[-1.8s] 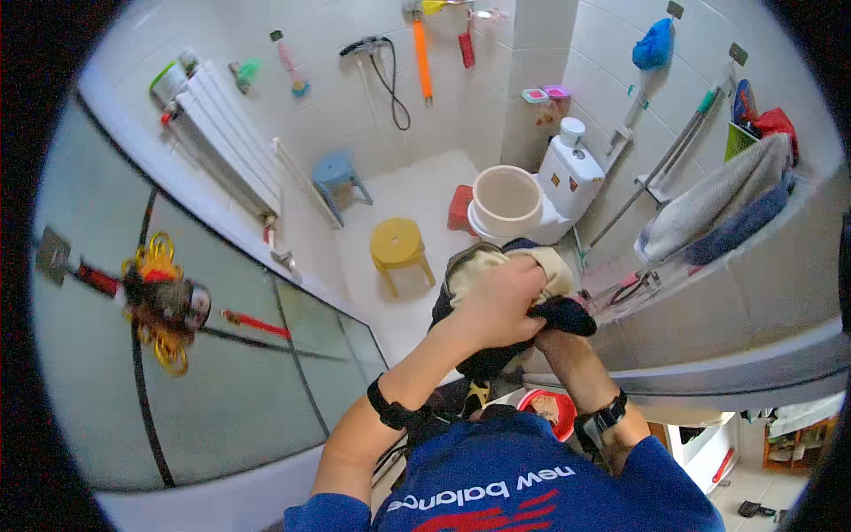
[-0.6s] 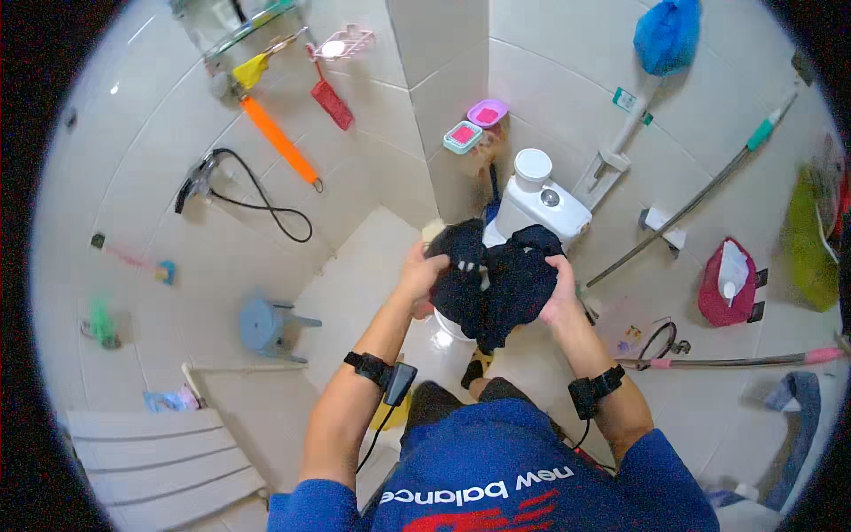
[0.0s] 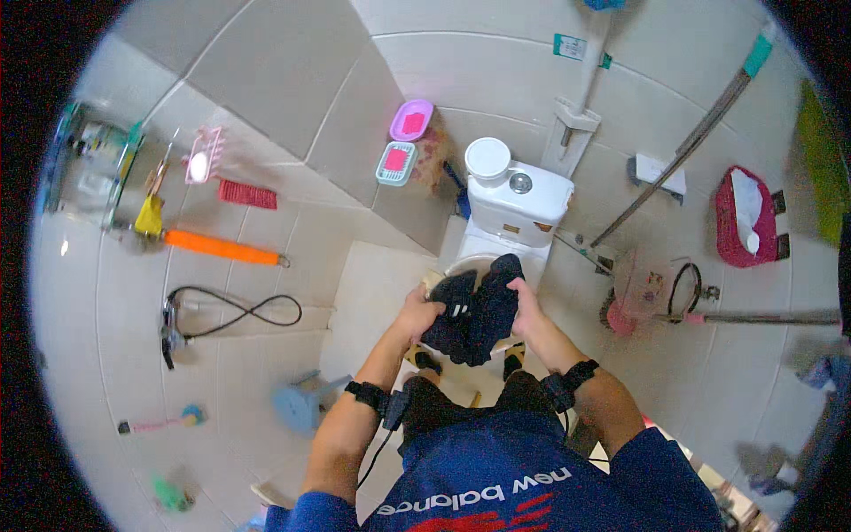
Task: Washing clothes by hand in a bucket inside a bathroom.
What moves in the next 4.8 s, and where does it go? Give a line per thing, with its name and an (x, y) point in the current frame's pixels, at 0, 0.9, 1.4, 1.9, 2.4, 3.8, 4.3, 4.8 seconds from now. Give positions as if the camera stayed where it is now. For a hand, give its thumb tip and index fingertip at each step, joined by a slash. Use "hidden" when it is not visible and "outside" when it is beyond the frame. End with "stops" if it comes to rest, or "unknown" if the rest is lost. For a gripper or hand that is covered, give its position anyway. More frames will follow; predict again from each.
left hand: (442, 306)/(444, 292) (464, 309)/(471, 282) (463, 329)/(476, 296) (467, 323)/(478, 298) (469, 315)/(475, 306) (456, 321)/(471, 309) (461, 318)/(469, 305) (466, 312)/(468, 306)
right hand: (509, 283)/(491, 280) (494, 319)/(507, 300) (489, 339)/(495, 306) (487, 336)/(492, 325) (487, 333)/(496, 316) (501, 337)/(505, 316) (497, 337)/(502, 326) (490, 299)/(479, 276)

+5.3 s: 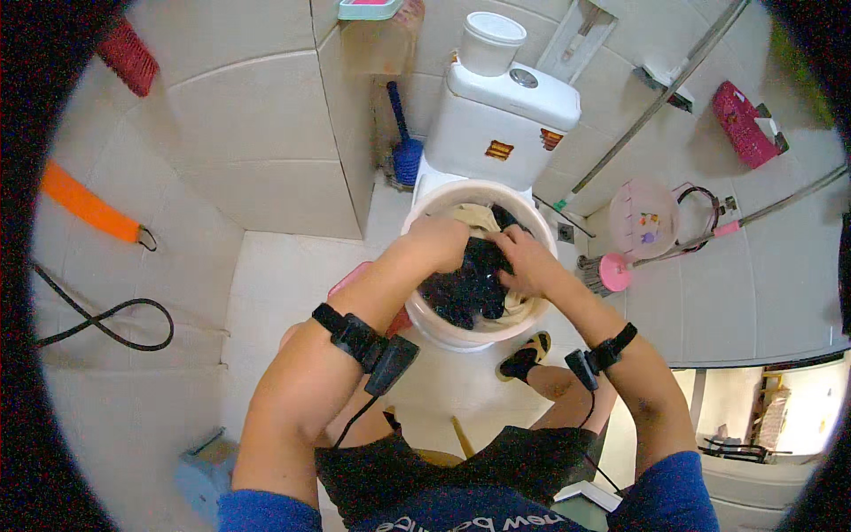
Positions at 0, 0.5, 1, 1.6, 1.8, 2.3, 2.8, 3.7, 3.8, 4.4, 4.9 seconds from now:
navy and beige jacket with striped cuffs: (473, 270) (463, 268) (471, 268) (495, 271) (491, 268) (499, 251) (490, 252) (478, 257) (475, 255) (501, 246) (463, 237)
left hand: (452, 255)/(452, 244) (445, 266)/(447, 249) (455, 261)/(455, 249) (537, 264)/(532, 211) (535, 241)/(525, 207) (541, 191)/(521, 181) (500, 227)/(468, 179) (466, 289)/(489, 256) (463, 286)/(485, 254) (496, 190)/(525, 246) (505, 192)/(518, 196)
right hand: (504, 281)/(491, 241) (475, 294)/(471, 259) (504, 311)/(506, 276) (559, 191)/(544, 188) (539, 190)/(536, 168) (525, 260)/(533, 247) (553, 231)/(552, 209) (505, 283)/(496, 255) (505, 277)/(496, 249) (562, 178)/(551, 174) (533, 204)/(524, 195)

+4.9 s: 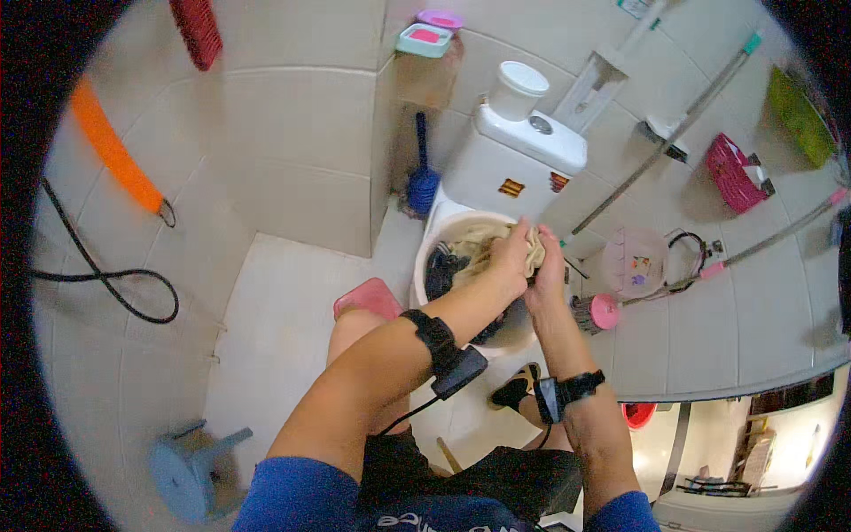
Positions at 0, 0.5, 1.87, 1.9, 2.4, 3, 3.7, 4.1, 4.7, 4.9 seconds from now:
navy and beige jacket with striped cuffs: (479, 259) (469, 257) (501, 278) (501, 278) (490, 268) (489, 267) (497, 273) (498, 279) (499, 272) (497, 269)
left hand: (520, 223)/(530, 228) (505, 220)/(531, 217) (508, 230)/(513, 242) (509, 227)/(515, 239) (525, 253)/(508, 256) (527, 254)/(516, 266) (538, 266)/(528, 278) (517, 238)/(515, 255) (518, 246)/(517, 252) (519, 249)/(523, 256)
right hand: (544, 235)/(536, 227) (531, 227)/(522, 216) (534, 275)/(528, 262) (531, 272)/(527, 261) (528, 267)/(512, 252) (536, 277)/(518, 261) (540, 281)/(520, 268) (524, 284)/(521, 273) (532, 269)/(529, 252) (532, 265)/(525, 250)

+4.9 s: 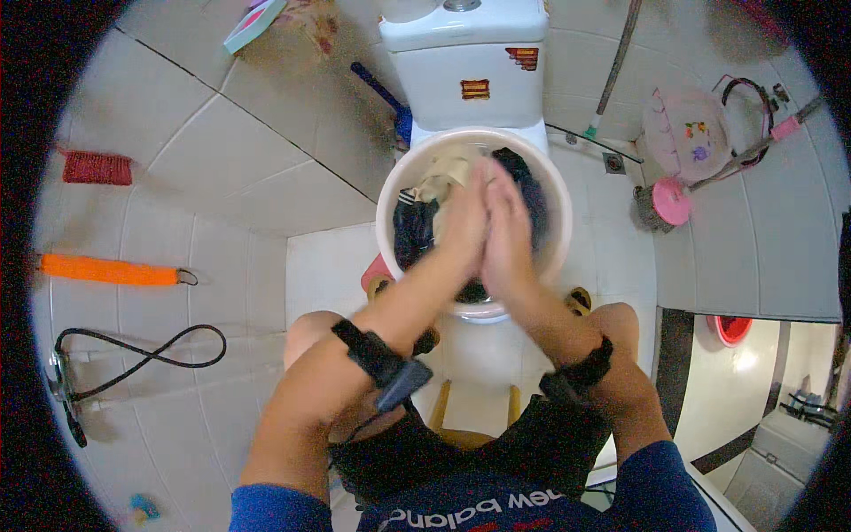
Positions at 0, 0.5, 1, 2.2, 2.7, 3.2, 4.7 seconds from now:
navy and beige jacket with striped cuffs: (455, 206) (454, 209) (464, 207) (465, 214) (467, 215) (470, 224) (460, 204)
left hand: (473, 170)/(494, 173) (495, 182)/(512, 189) (488, 174)/(504, 188) (491, 201)/(508, 202) (434, 191)/(437, 183) (450, 232)/(432, 205) (473, 175)/(471, 170)
right hand: (496, 186)/(490, 165) (515, 188)/(506, 164) (499, 204)/(494, 177) (524, 150)/(507, 158) (527, 173)/(515, 161) (529, 220)/(518, 195) (492, 186)/(477, 168)

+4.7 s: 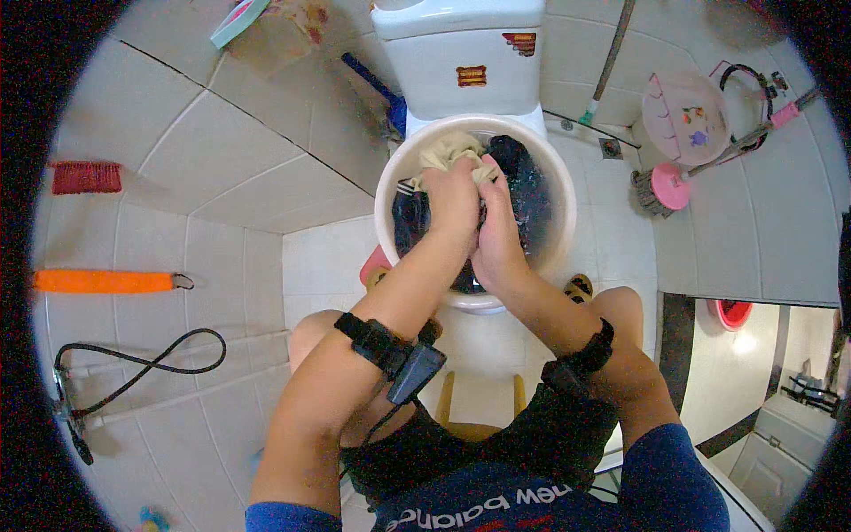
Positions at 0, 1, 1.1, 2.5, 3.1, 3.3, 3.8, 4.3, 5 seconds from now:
navy and beige jacket with striped cuffs: (463, 193) (466, 207) (465, 207) (483, 209) (490, 195) (482, 195) (483, 207) (493, 210) (475, 207)
left hand: (475, 162)/(473, 158) (503, 214)/(503, 204) (500, 213)/(500, 203) (464, 151)/(472, 147) (476, 150)/(483, 144) (448, 124)/(455, 110) (478, 211)/(446, 160) (500, 227)/(488, 161) (488, 244)/(496, 197)
right hand: (497, 173)/(480, 155) (502, 145)/(493, 163) (503, 144)/(492, 160) (518, 162)/(513, 143) (524, 158)/(532, 127) (499, 190)/(517, 126) (537, 213)/(529, 170) (550, 185)/(533, 153) (523, 230)/(509, 196)

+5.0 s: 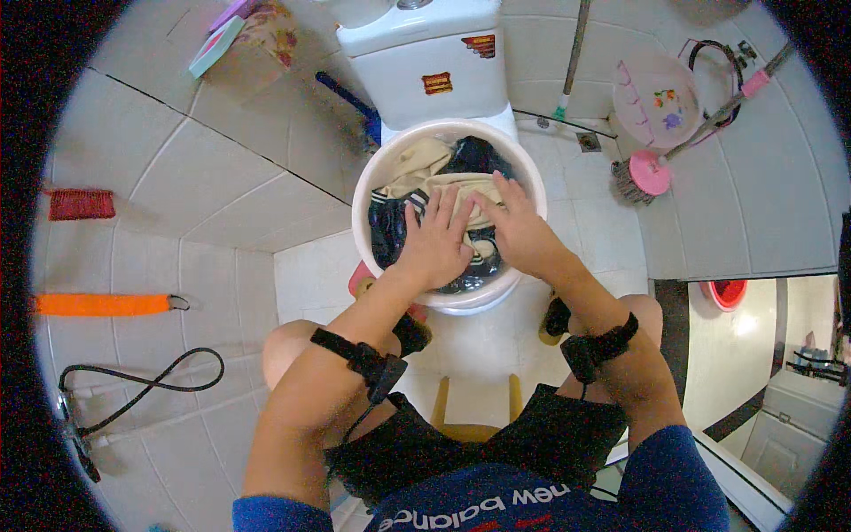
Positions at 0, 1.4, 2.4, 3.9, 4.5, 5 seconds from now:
left hand: (463, 245)/(467, 198) (469, 225)/(456, 167) (479, 222)/(477, 190) (455, 243)/(457, 197) (465, 239)/(451, 182) (468, 212)/(463, 193)
right hand: (496, 228)/(479, 196) (468, 153)/(454, 139) (439, 158)/(449, 132) (490, 226)/(473, 188) (479, 197)/(467, 179) (476, 153)/(464, 142)

